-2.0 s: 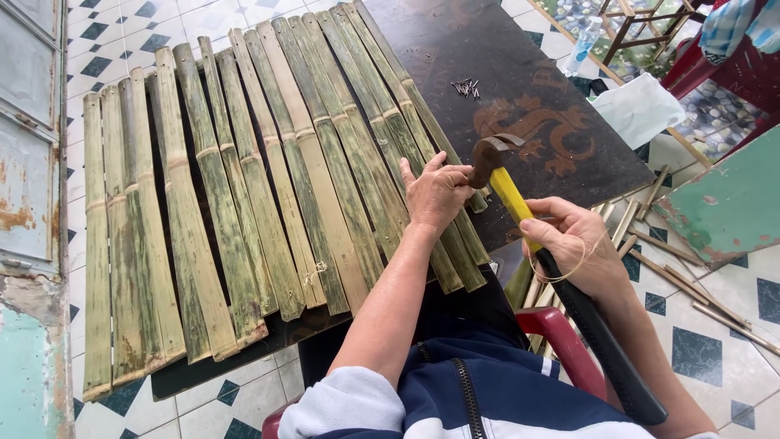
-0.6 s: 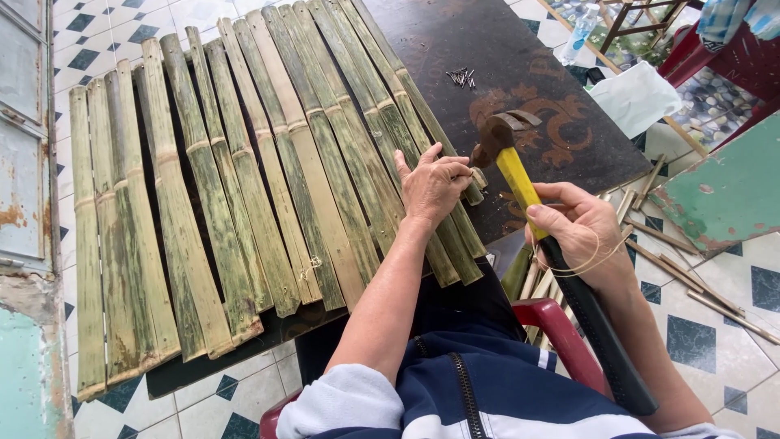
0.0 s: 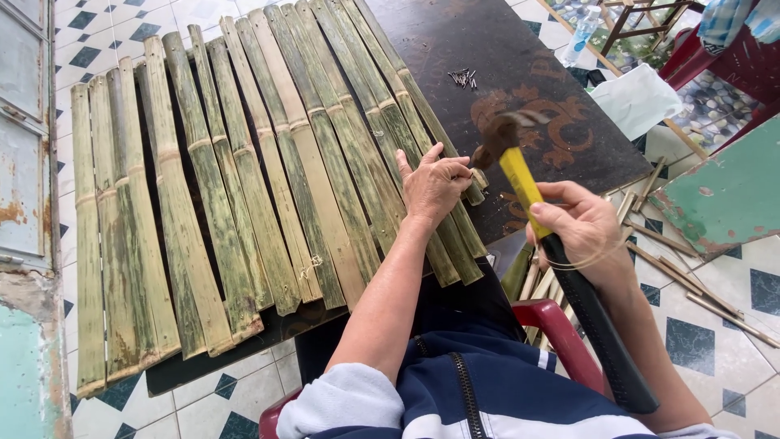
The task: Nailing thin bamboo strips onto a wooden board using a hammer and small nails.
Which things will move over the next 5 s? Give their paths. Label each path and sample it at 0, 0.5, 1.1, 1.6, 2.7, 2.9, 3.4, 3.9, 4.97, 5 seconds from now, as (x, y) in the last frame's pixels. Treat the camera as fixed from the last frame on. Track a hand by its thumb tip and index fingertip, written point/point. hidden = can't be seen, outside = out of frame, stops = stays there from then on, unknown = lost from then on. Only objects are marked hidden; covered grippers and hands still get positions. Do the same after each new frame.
thin curled bamboo fiber: (589, 259) (589, 263) (576, 257) (580, 260) (583, 260) (578, 256) (573, 258) stops

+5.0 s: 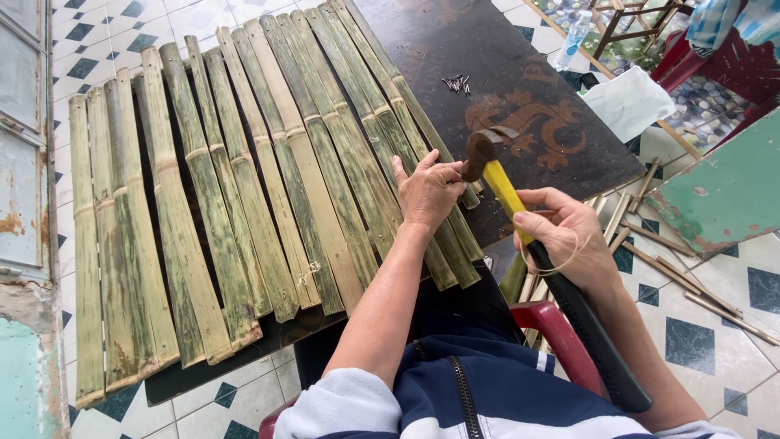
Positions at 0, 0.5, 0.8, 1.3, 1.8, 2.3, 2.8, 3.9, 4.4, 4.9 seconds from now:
claw hammer with yellow and black handle: (535, 249) (539, 210) (522, 213) (522, 213) (522, 213) (523, 219) (562, 221) (538, 237) stops
thin curled bamboo fiber: (568, 261) (494, 226) hidden hidden hidden hidden hidden hidden hidden hidden
right hand: (516, 217)/(512, 201) (511, 179)/(519, 163) (526, 153)/(526, 161) (529, 184)/(531, 199) (778, 126)/outside (502, 206)/(510, 185) (538, 201)/(514, 179) (516, 222)/(493, 201) (519, 219)/(492, 203) (522, 214)/(497, 198)

